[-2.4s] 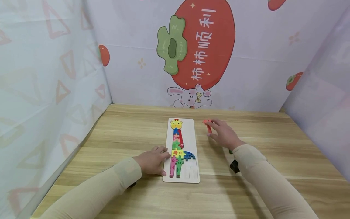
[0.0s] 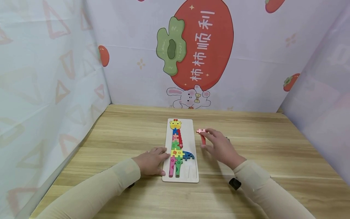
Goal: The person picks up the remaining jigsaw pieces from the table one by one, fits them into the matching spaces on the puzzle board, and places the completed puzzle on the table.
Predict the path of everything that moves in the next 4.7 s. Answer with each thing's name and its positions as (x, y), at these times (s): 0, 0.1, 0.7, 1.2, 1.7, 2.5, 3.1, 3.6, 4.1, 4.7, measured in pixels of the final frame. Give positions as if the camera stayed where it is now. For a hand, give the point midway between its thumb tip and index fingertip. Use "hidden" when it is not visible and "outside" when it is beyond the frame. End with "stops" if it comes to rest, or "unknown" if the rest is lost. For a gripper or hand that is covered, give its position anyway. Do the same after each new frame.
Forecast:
orange giraffe leg puzzle piece: (202, 135) (202, 136) (201, 139) (200, 142) (198, 145) (197, 148) (196, 153) (195, 155) (193, 158) (191, 160)
right hand: (201, 140) (201, 141) (200, 144) (198, 147) (196, 151) (195, 155) (194, 159) (192, 161) (191, 164) (188, 166)

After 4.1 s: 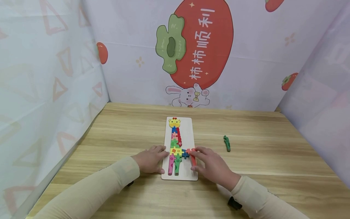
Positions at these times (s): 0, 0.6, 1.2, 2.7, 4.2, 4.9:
orange giraffe leg puzzle piece: (192, 156) (190, 159) (189, 161) (187, 164) stops
right hand: (190, 162) (188, 164) (186, 166) (184, 168) stops

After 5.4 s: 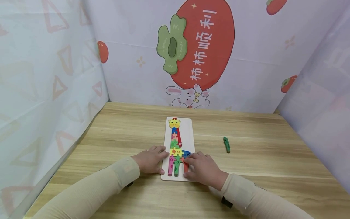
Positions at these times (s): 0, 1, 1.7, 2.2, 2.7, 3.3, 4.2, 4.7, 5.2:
right hand: (184, 170) (184, 168) (185, 162) (186, 159) (188, 158) (190, 156) (194, 155) unknown

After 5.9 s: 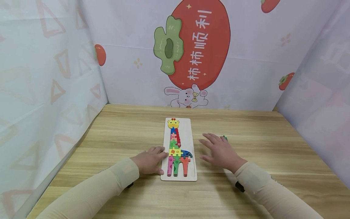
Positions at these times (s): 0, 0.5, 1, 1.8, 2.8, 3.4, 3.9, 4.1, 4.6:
right hand: (200, 150) (204, 149) (207, 148) (212, 147) (217, 146) (220, 146) (222, 147) unknown

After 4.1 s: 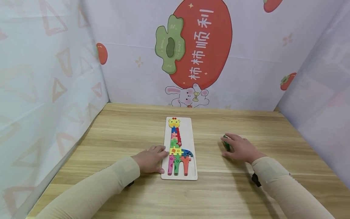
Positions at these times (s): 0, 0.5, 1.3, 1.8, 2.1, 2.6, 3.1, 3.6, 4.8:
narrow dark green puzzle piece: (226, 144) (226, 144) (227, 144) (226, 144) (227, 143) (227, 144) (227, 143) (226, 141) (221, 137)

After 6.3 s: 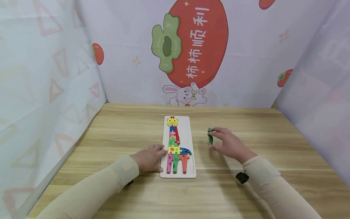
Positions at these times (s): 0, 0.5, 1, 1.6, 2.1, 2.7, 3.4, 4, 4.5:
narrow dark green puzzle piece: (211, 137) (207, 139) (206, 140) (204, 142) (202, 143) (200, 146) (196, 149) (195, 151) (194, 154)
right hand: (209, 141) (206, 144) (205, 145) (203, 146) (201, 148) (198, 151) (195, 154) (193, 157) (192, 160)

